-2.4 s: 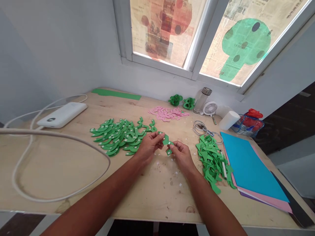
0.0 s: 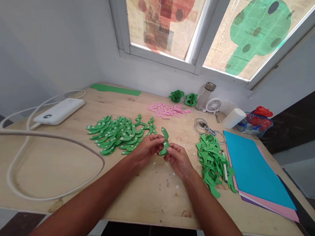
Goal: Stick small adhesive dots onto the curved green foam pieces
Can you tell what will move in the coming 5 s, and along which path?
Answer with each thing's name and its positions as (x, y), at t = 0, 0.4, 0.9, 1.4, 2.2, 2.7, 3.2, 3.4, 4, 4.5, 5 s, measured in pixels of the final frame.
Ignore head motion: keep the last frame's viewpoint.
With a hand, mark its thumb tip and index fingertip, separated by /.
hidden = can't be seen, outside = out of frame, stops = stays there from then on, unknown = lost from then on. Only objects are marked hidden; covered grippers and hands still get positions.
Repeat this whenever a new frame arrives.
curved green foam piece: (165, 142) (166, 142) (165, 143) (166, 143) (169, 143) (163, 140) (177, 149) (179, 147) (182, 147) (186, 148) (184, 141)
left hand: (166, 140)/(164, 144) (166, 140)/(163, 144) (166, 140)/(163, 144) (167, 140)/(163, 145) (165, 143)/(168, 145) (162, 139)/(164, 142) (165, 143)/(168, 143) (169, 147)/(170, 147) (170, 148)/(171, 149) (176, 160)/(177, 157) (173, 151)/(176, 147)
right hand: (167, 149)/(165, 150) (166, 148)/(164, 150) (166, 148)/(162, 151) (165, 148)/(161, 153) (167, 149)/(167, 156) (163, 146)/(162, 149) (176, 155)/(173, 158) (178, 154)/(175, 159) (182, 154)/(177, 157) (184, 155)/(180, 156) (181, 146)/(178, 147)

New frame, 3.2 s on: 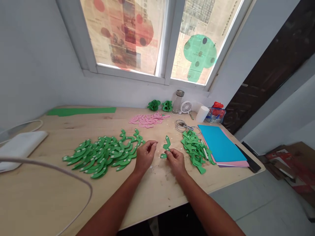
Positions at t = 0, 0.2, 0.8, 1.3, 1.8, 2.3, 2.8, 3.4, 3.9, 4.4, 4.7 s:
curved green foam piece: (166, 147) (168, 145) (170, 144) (173, 143) (171, 138) (170, 138) (171, 140) (170, 140) (169, 140) (169, 140) (166, 138)
left hand: (156, 145)/(158, 144) (159, 148)/(161, 147) (161, 148)/(161, 149) (168, 154)/(168, 153) (164, 148)/(165, 145) (163, 148)/(163, 145) (164, 147)/(164, 148) (165, 149)/(163, 151) (164, 149)/(163, 150) (165, 148)/(163, 151) (161, 148)/(161, 149)
right hand: (167, 151)/(165, 155) (169, 150)/(167, 155) (171, 149)/(168, 153) (173, 148)/(170, 151) (170, 143)/(167, 145) (167, 145)/(166, 143) (165, 147)/(165, 145) (165, 147)/(165, 144) (167, 145)/(166, 143) (166, 145)/(166, 143) (167, 147)/(165, 148)

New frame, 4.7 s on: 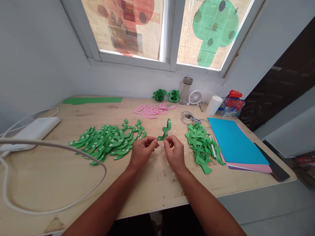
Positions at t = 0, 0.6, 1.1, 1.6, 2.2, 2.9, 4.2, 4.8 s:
curved green foam piece: (165, 130) (169, 132) (168, 133) (162, 129) (162, 128) (162, 134) (161, 139) (161, 140)

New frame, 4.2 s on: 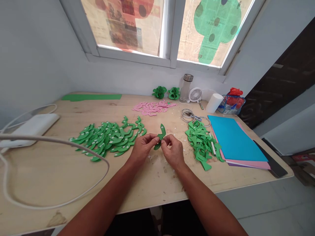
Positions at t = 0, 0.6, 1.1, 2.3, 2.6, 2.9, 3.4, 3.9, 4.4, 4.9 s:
curved green foam piece: (161, 136) (161, 137) (162, 136) (160, 138) (162, 140) (159, 143) (156, 148) (156, 151) (159, 146) (161, 142)
right hand: (163, 142)/(163, 145) (163, 142)/(163, 144) (163, 140)/(162, 143) (168, 138)/(167, 137) (167, 135)/(165, 139) (162, 138)/(162, 142) (157, 143)/(159, 147) (157, 145)/(159, 149) (165, 140)/(165, 139) (162, 141)/(163, 144)

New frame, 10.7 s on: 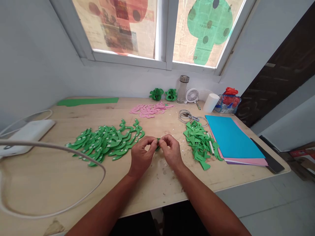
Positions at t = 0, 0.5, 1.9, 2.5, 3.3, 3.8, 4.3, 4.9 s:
curved green foam piece: (158, 144) (158, 144) (160, 146) (158, 146) (157, 148) (160, 151) (159, 151) (159, 147)
left hand: (157, 142)/(158, 145) (156, 141)/(157, 144) (154, 137)/(155, 141) (152, 137)/(153, 140) (150, 135)/(154, 138) (155, 143)/(156, 139) (154, 143)/(156, 134) (156, 141)/(159, 138)
right hand: (160, 142)/(160, 145) (160, 142)/(160, 145) (166, 137)/(163, 134) (170, 135)/(167, 135) (156, 145)/(157, 147) stops

